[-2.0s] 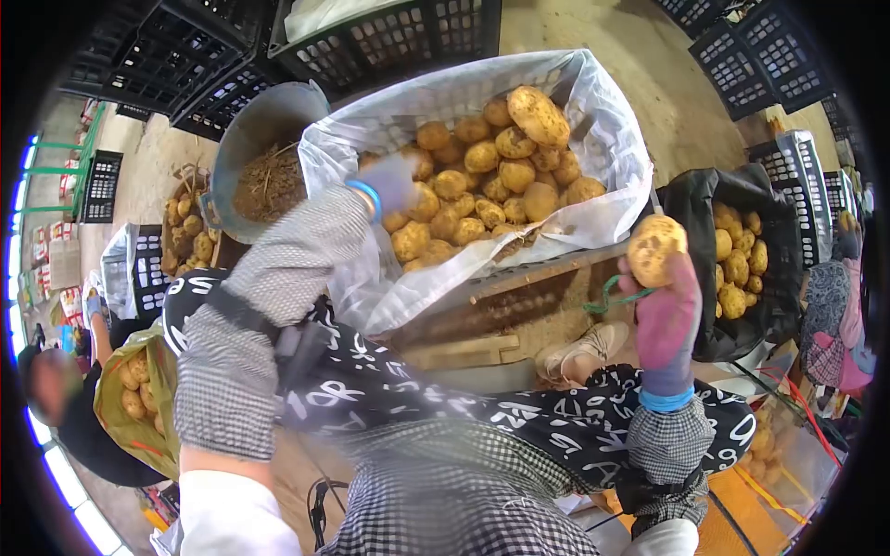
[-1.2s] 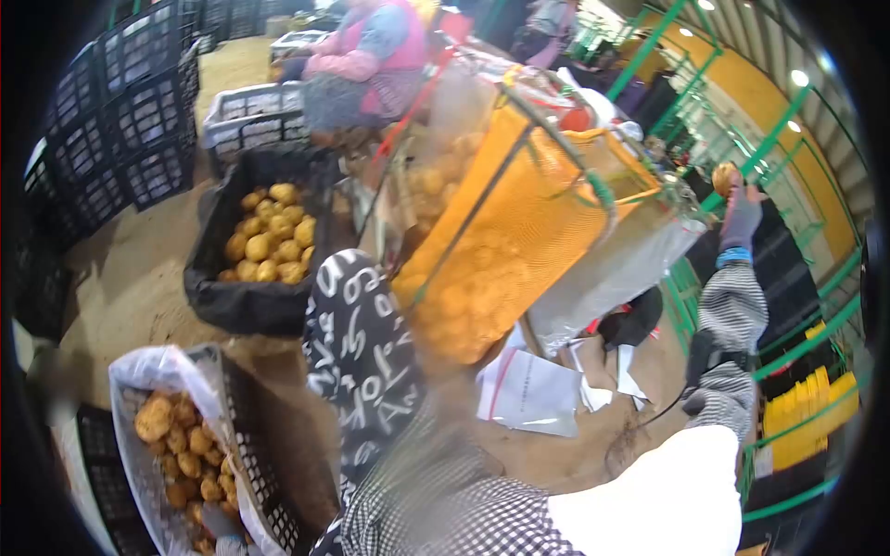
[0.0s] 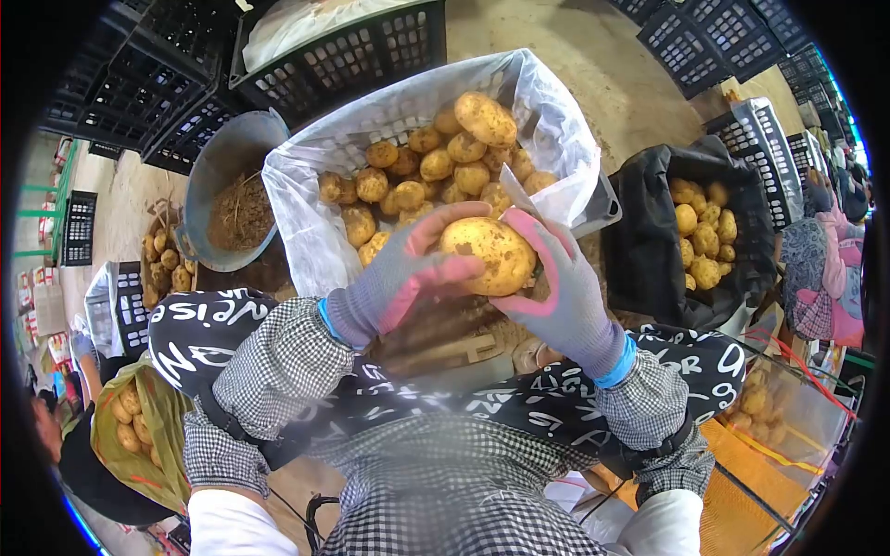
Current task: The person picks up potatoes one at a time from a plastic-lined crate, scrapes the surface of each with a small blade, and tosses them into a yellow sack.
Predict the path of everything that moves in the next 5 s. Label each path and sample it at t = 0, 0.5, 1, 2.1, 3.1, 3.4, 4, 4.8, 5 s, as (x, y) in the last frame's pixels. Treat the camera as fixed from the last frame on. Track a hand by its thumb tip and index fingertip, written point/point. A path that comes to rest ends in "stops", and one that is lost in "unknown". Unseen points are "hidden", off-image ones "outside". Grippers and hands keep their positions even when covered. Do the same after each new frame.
small blade with green loop: (517, 195) hidden hidden hidden hidden hidden (527, 197) (490, 307) (484, 321)
crate with white plastic liner: (431, 181) (431, 181) (431, 181) (444, 199) (445, 186) stops
large dirt-spotted potato: (488, 256) (527, 237) hidden hidden hidden hidden hidden hidden hidden
round pale potato: hidden hidden hidden hidden (533, 189) (473, 200) (504, 253) (492, 253) (486, 266)
left hand: (480, 262)/(485, 208) (447, 185)/(468, 166) (495, 243)/(480, 199) (512, 294)/(517, 262) (547, 208)/(523, 163) (439, 162)/(480, 168) (517, 297)/(501, 207) (485, 267)/(495, 221) (469, 245)/(479, 227)
right hand: (501, 301)/(515, 214) (516, 270)/(537, 211) unknown

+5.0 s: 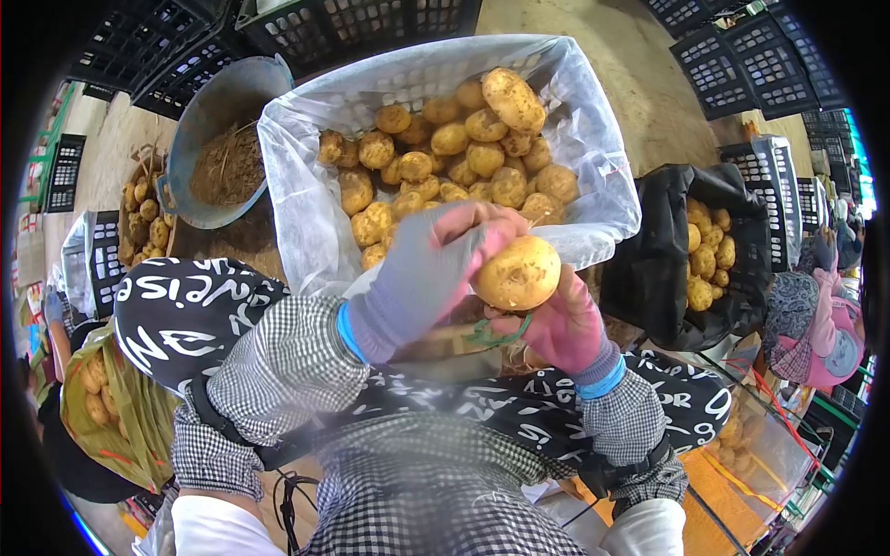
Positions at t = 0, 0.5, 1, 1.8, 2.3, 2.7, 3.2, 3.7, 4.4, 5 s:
small blade with green loop: (501, 331) (508, 336) (519, 332) (514, 349) (543, 276) (563, 217) (560, 234) (711, 282) (596, 241) hidden
round pale potato: (516, 272) (545, 260) (552, 271) (552, 278) (536, 265) (537, 280) (544, 282) (739, 269) hidden hidden
mud-caked oval potato: hidden hidden hidden hidden hidden hidden hidden hidden (564, 215) (504, 251)
left hand: (506, 250)/(515, 229) (542, 286)/(551, 236) (532, 316)/(546, 256) (529, 330)/(503, 292) (527, 324)/(526, 214) (525, 333)/(531, 234) (534, 319)/(538, 243) (516, 206)/(528, 173) (587, 234)/(569, 177) (517, 297)/(511, 205)
right hand: (582, 273)/(513, 250) (606, 262)/(529, 241) (621, 275)/(529, 237) (608, 270)/(528, 244) (541, 324)/(570, 216) (591, 271)/(563, 235) (545, 309)/(550, 250) (746, 293)/(741, 277) (585, 269)/(600, 216) (516, 301)/(528, 228)

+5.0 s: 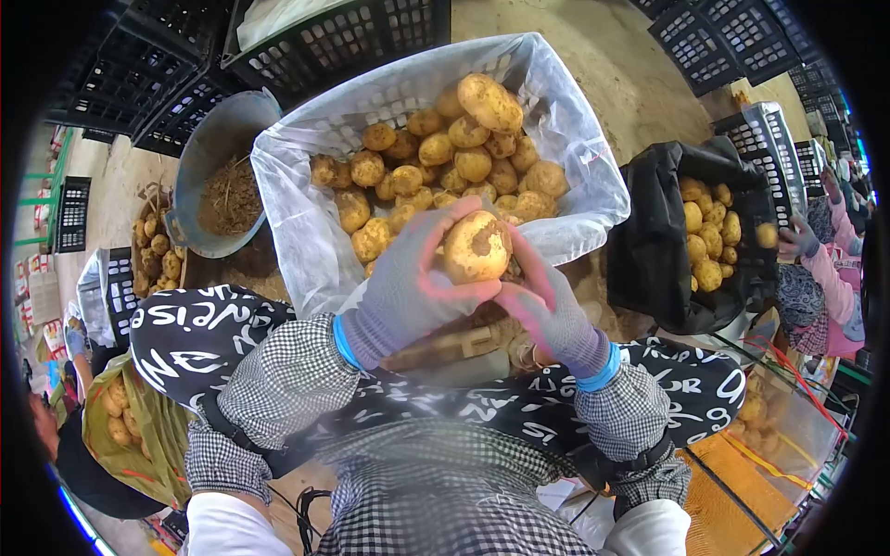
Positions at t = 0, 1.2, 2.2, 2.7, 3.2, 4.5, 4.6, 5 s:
small blade with green loop: hidden (499, 195) (493, 206) (492, 205) hidden (504, 208) (507, 285) (491, 210)
mud-caked oval potato: (476, 247) (468, 247) (483, 257) (481, 256) (482, 272) (467, 236) (471, 248) (489, 275)
left hand: (493, 291)/(475, 201) (479, 273)/(460, 216) (485, 270)/(480, 222) (496, 289)/(497, 217) (490, 306)/(489, 236) (476, 273)/(460, 188) (481, 285)/(460, 193) (501, 315)/(491, 226)
right hand: (491, 294)/(500, 222) (491, 278)/(497, 221) (520, 234)/(504, 222) (503, 249)/(498, 229) (509, 239)/(504, 228) (547, 224)/(515, 217) (524, 236)/(491, 233) (496, 268)/(503, 224)

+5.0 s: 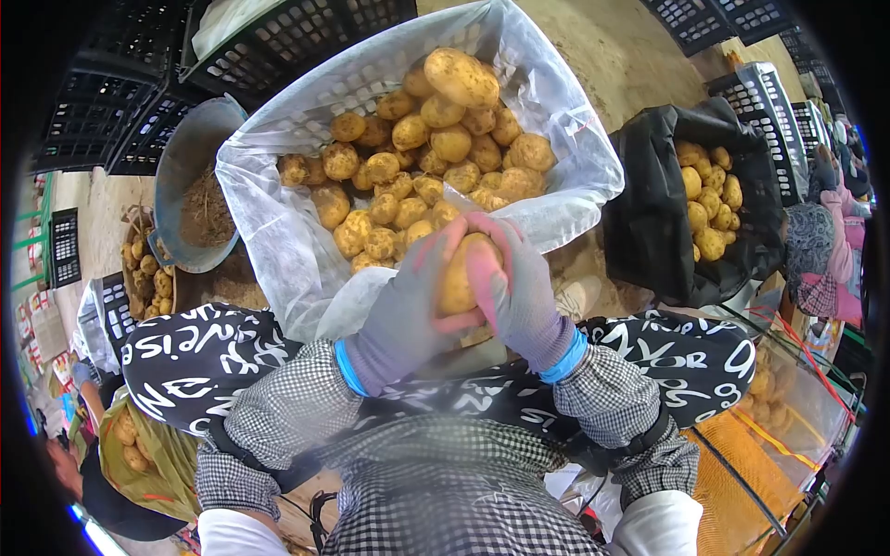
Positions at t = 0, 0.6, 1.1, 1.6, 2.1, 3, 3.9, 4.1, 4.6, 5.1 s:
small blade with green loop: (460, 202) (451, 209) (468, 209) (484, 209) (479, 216) (467, 231) (437, 264) (457, 240) (470, 230) (476, 229)
mud-caked oval potato: (466, 274) (459, 277) (454, 294) (449, 263) (463, 278) (440, 265) (440, 250) (442, 254) (439, 252) (445, 263)
left hand: (483, 315)/(463, 219) (468, 322)/(459, 229) (453, 291)/(464, 250) (467, 315)/(446, 221) (484, 309)/(453, 234) (447, 306)/(433, 207) (458, 298)/(444, 211) (458, 298)/(445, 211) (457, 294)/(443, 197) (458, 304)/(445, 198)
right hand: (471, 267)/(476, 215) (489, 259)/(477, 227) (475, 260)/(468, 273) (521, 216)/(479, 225) (451, 280)/(468, 231) (501, 254)/(484, 216) (478, 285)/(461, 241) (485, 279)/(470, 235) (495, 270)/(480, 228) (512, 253)/(488, 223)

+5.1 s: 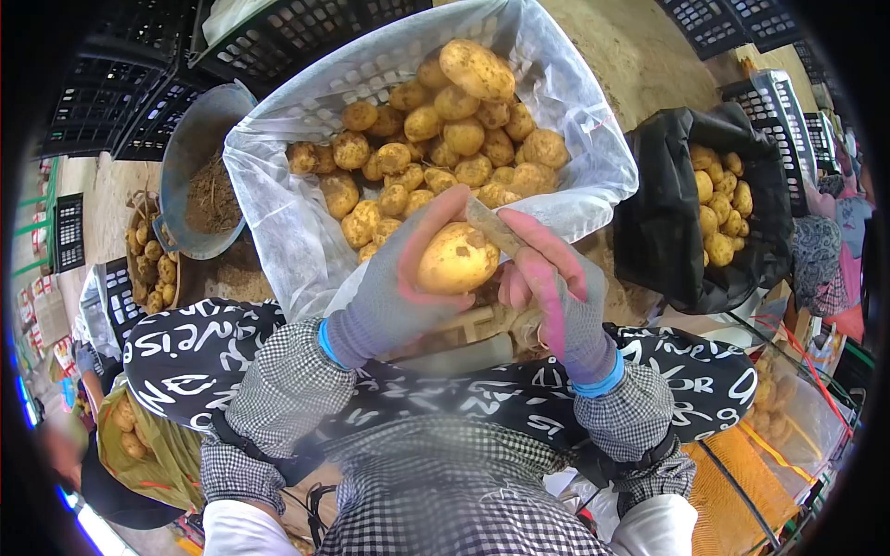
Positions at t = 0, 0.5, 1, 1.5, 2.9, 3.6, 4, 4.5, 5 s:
small blade with green loop: (492, 227) (543, 187) (521, 201) (550, 198) (488, 239) (719, 253) (698, 212) (559, 196) (565, 200)
mud-caked oval potato: (456, 259) (457, 249) (480, 248) (472, 242) (469, 246) (758, 210) hidden hidden hidden
oblong yellow potato: hidden hidden hidden hidden hidden hidden (483, 139) (499, 248) (487, 260)
left hand: (470, 303)/(461, 193) (478, 289)/(473, 201) (464, 246)/(478, 228) (454, 244)/(461, 217) (479, 291)/(463, 205) (472, 148)/(453, 146) (510, 157)/(470, 130) (502, 310)/(478, 184) (465, 293)/(464, 206)
right hand: (529, 254)/(504, 221) (556, 230)/(543, 190) (474, 294)/(505, 216) (550, 244)/(555, 192) (508, 290)/(501, 239) (770, 258)/(748, 219) (708, 224)/(688, 190) (543, 280)/(512, 206) (485, 306)/(521, 209)

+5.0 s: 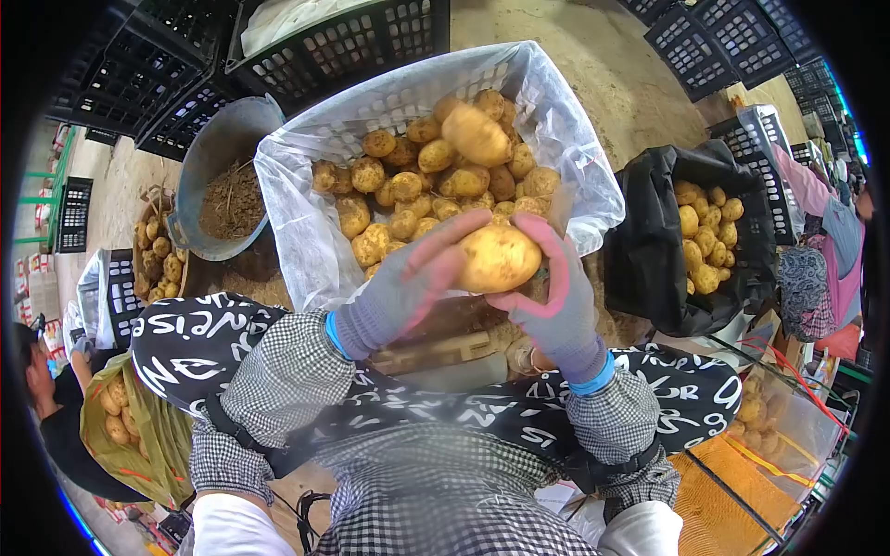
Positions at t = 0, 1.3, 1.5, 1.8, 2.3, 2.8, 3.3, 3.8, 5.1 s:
small blade with green loop: (559, 211) (611, 213) (545, 213) (541, 217) (503, 214) (503, 221) (505, 213) (516, 219) (615, 203)
oval yellow potato: hidden (496, 204) (506, 240) (485, 259) (479, 267) (483, 279) (472, 265) (472, 266) hidden
left hand: (478, 282)/(478, 217) (501, 231)/(491, 185) (507, 277)/(500, 208) (483, 294)/(477, 215) (475, 307)/(472, 225) (479, 321)/(487, 248) (483, 311)/(477, 229) (477, 305)/(467, 215) (441, 152)/(420, 155)
right hand: (492, 298)/(524, 219) (593, 239)/(591, 215) (513, 272)/(525, 221) (498, 299)/(510, 227) (486, 282)/(499, 224) (510, 257)/(499, 234) (507, 258)/(495, 238) (489, 290)/(492, 236) (612, 236)/(596, 210)

